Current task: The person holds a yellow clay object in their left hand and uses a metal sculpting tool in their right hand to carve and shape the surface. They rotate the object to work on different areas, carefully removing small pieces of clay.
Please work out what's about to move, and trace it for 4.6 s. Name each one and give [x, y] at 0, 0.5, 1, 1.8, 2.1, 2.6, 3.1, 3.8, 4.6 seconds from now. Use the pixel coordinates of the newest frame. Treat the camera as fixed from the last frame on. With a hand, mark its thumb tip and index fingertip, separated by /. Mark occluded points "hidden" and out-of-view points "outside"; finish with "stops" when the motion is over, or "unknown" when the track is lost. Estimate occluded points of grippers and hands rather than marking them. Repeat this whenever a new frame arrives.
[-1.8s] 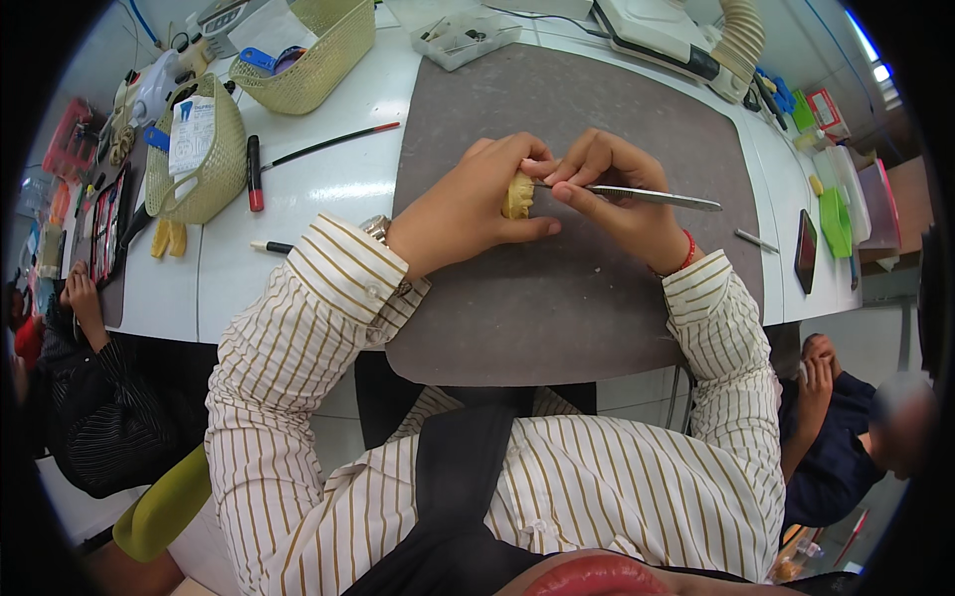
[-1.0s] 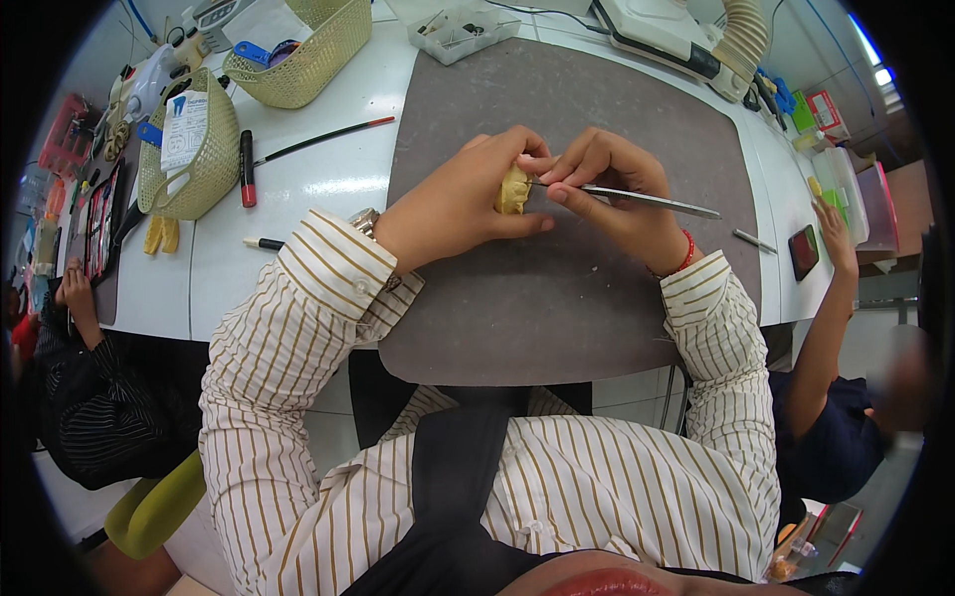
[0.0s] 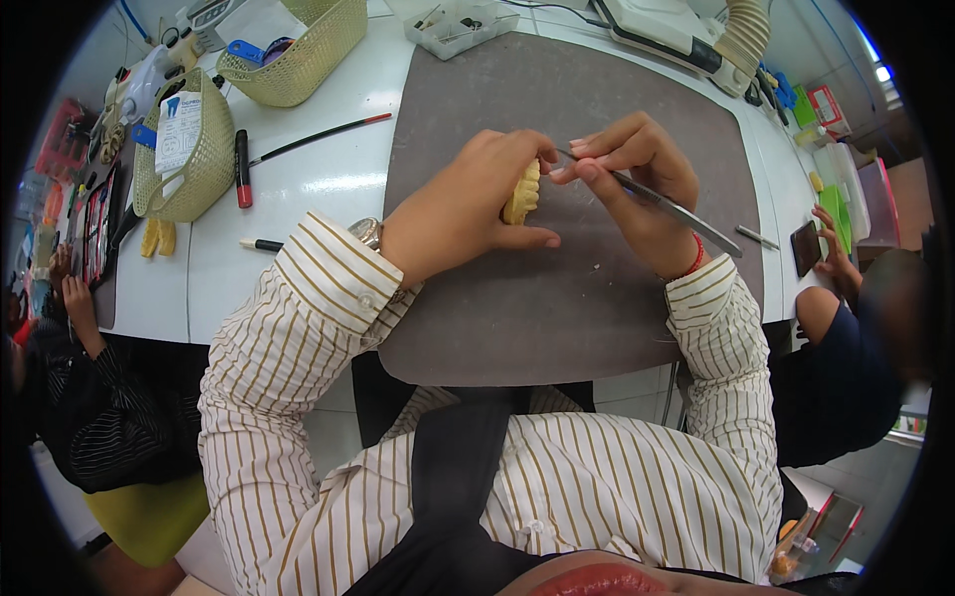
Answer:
yellow dental cast: [524, 192] [566, 234] [571, 192] [522, 167] [505, 180] [519, 173] [530, 184] [540, 179] [550, 187]
metal sculpting scalpel: [651, 197] [656, 203] [486, 337] [692, 180] [680, 160] [660, 148] [646, 182] [649, 205] [650, 206]
left hand: [550, 241]/[549, 160] [564, 242]/[583, 201] [568, 254]/[589, 214] [499, 99]/[561, 131] [486, 113]/[557, 147] [495, 126]/[560, 142] [518, 153]/[563, 150] [574, 221]/[558, 144] [589, 227]/[577, 142]
right hand: [580, 172]/[596, 169] [613, 161]/[622, 151] [493, 406]/[506, 343] [693, 118]/[612, 103] [670, 105]/[613, 96] [633, 114]/[618, 104] [583, 164]/[586, 146] [583, 187]/[592, 174] [581, 192]/[589, 183]

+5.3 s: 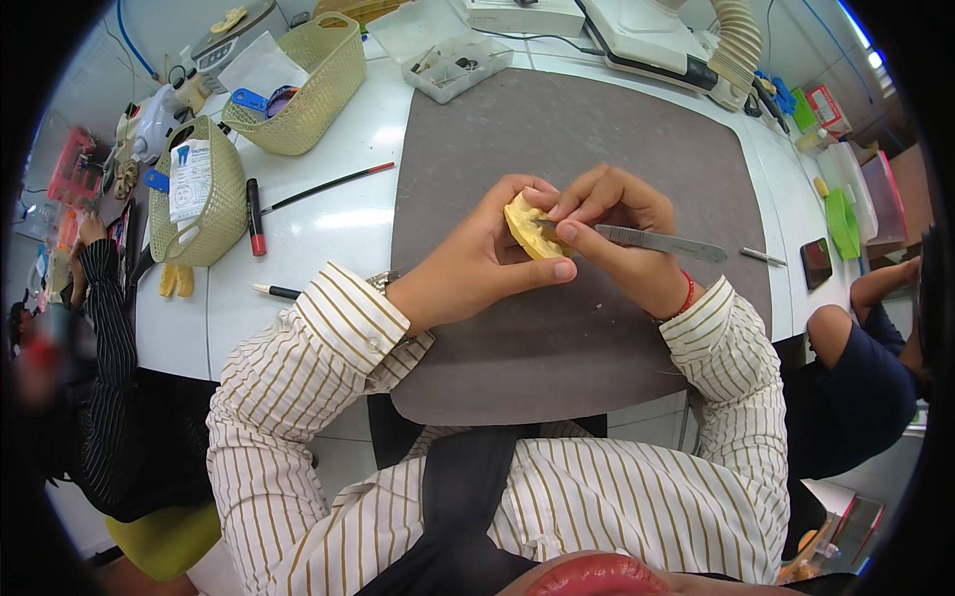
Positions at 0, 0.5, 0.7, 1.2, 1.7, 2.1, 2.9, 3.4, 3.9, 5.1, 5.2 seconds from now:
yellow dental cast: [534, 228] [510, 192] [513, 191] [521, 214] [515, 223] [511, 217] [517, 216] [517, 221] [516, 216] stops
metal sculpting scalpel: [634, 238] [635, 227] [639, 225] [641, 227] [628, 267] [624, 285] [624, 276] [628, 262] stops
left hand: [570, 268]/[558, 197] [527, 187]/[505, 176] [526, 189]/[506, 176] [559, 249]/[533, 174] [550, 256]/[531, 184] [546, 254]/[524, 179] [542, 247]/[529, 170] [546, 250]/[524, 177] [545, 246]/[520, 174] [540, 239]/[512, 172] [541, 237]/[513, 171]
right hand: [566, 230]/[576, 224] [575, 204]/[584, 197] [581, 194]/[589, 188] [581, 202]/[586, 192] [560, 248]/[575, 241] [551, 262]/[572, 260] [555, 246]/[573, 254] [565, 242]/[584, 243] stops

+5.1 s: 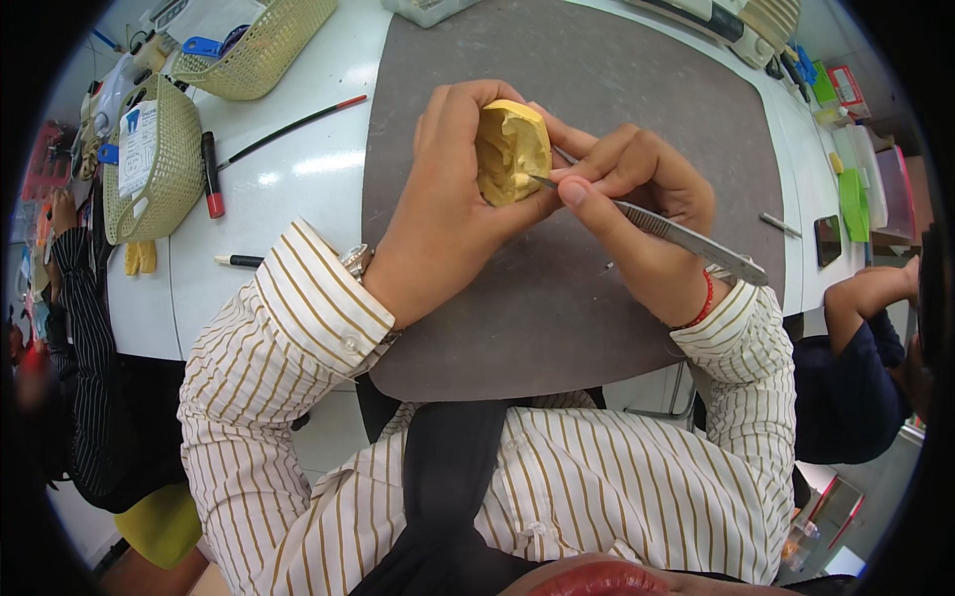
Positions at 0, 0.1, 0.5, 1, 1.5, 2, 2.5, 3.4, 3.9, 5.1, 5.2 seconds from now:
metal sculpting scalpel: [651, 223] [658, 219] [652, 218] [653, 209] [655, 217] [641, 256] [646, 230] stops
left hand: [545, 184]/[512, 102] [545, 182]/[513, 102] [545, 183]/[514, 101] [560, 192]/[520, 118] stops

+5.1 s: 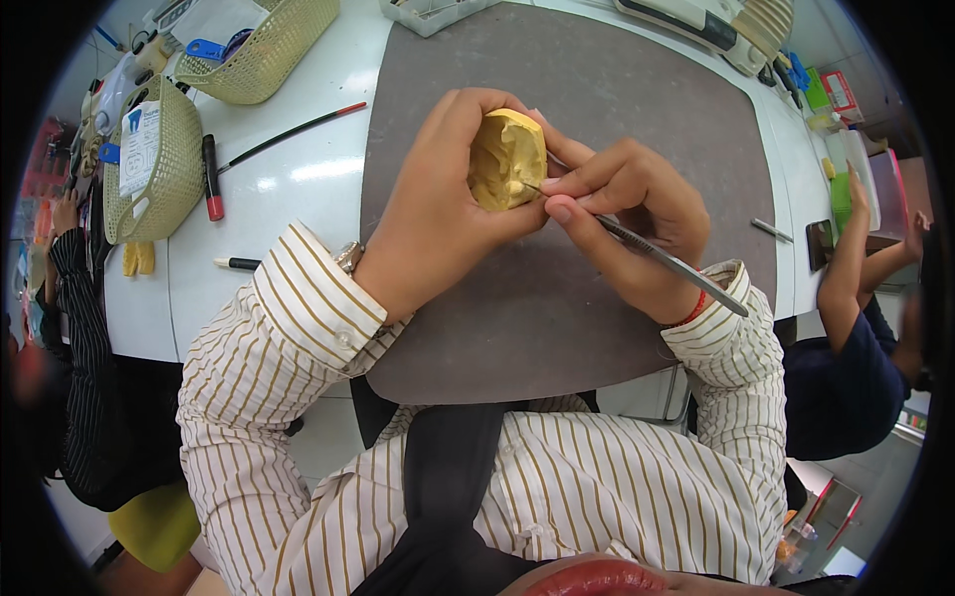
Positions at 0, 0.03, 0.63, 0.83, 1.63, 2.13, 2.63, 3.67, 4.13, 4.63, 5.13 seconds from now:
yellow dental cast: [507, 159] [507, 160] [506, 160] [505, 162] [509, 173] [517, 166] [516, 168] [520, 118] [503, 97] [498, 132] [516, 142]
metal sculpting scalpel: [639, 243] [638, 243] [638, 259] [629, 265] [657, 143] [653, 133] [649, 137] [669, 131] [651, 135] [661, 146] [661, 138]
left hand: [551, 200]/[519, 115] [551, 200]/[519, 113] [552, 208]/[517, 125] [556, 207]/[518, 129] [524, 220]/[518, 103] [520, 214]/[527, 96] [516, 213]/[526, 99] [537, 162]/[478, 45] [447, 64]/[473, 64] [455, 92]/[513, 86] [552, 184]/[530, 110]
right hand: [556, 210]/[581, 209] [556, 209]/[581, 209] [556, 212]/[583, 213] [556, 210]/[583, 217] [605, 108]/[599, 105] [587, 104]/[584, 98] [573, 117]/[578, 111] [613, 109]/[618, 109] [596, 115]/[601, 114] [591, 118]/[591, 115] [599, 111]/[598, 107]

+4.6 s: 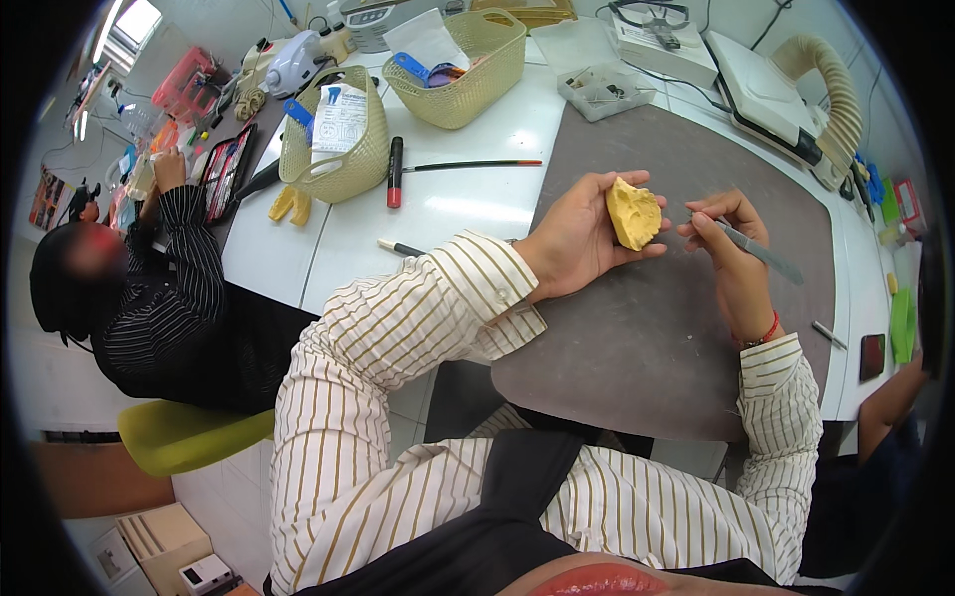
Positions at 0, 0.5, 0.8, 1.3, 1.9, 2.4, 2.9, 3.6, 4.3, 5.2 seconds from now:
yellow dental cast: [633, 213] [646, 224] [650, 222] [649, 217] [654, 223] [654, 226] [653, 229] [654, 230] [655, 232] [660, 217]
left hand: [610, 174]/[649, 179] [667, 259]/[658, 201] [680, 271]/[663, 202] [668, 214]/[650, 198] [670, 215]/[656, 203] [671, 214]/[660, 207] [665, 206]/[656, 217] [668, 213]/[657, 214] [672, 218]/[660, 214] [677, 250]/[663, 195]

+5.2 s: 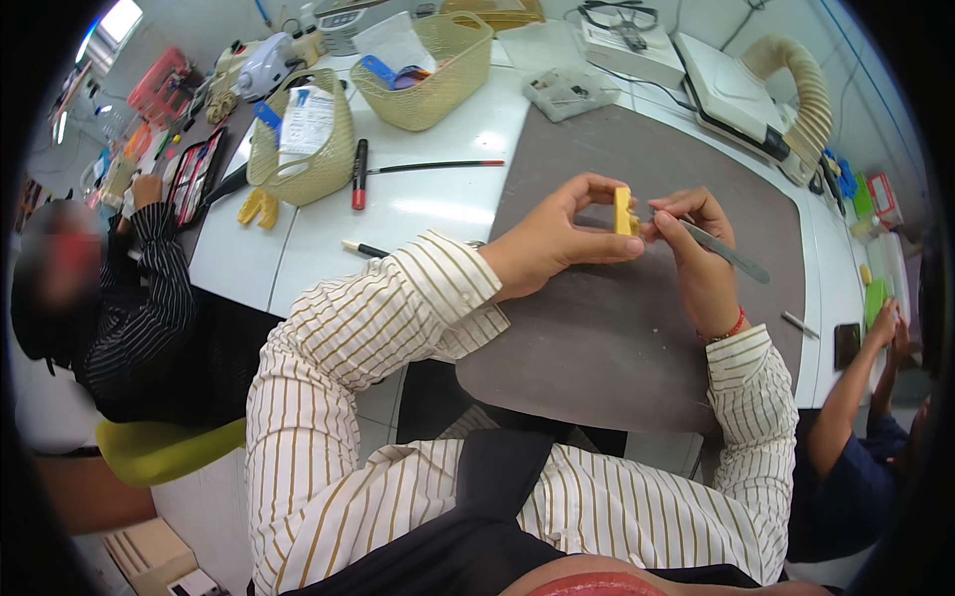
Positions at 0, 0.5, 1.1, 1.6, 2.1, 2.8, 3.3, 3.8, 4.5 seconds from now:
yellow dental cast: [624, 213] [639, 240] [632, 267] [637, 270] [622, 202] [624, 220] [625, 217] [617, 221] [607, 240]
metal sculpting scalpel: [712, 243] [719, 275] [700, 324] [697, 317] [719, 282] [717, 274] [722, 268] [712, 265] [700, 268]
left hand: [641, 245]/[627, 192] [631, 295]/[642, 184] [624, 314]/[662, 222] [631, 308]/[658, 215] [629, 239]/[615, 163] [626, 276]/[618, 168] [628, 256]/[612, 169] [624, 242]/[621, 193] [597, 190]/[633, 219]
right hand: [665, 216]/[668, 213] [669, 244]/[688, 238] [644, 299]/[665, 289] [652, 278]/[675, 273] [676, 227]/[690, 212] [676, 227]/[688, 219] [677, 225]/[687, 216] [665, 219]/[678, 221] [651, 230]/[661, 232]

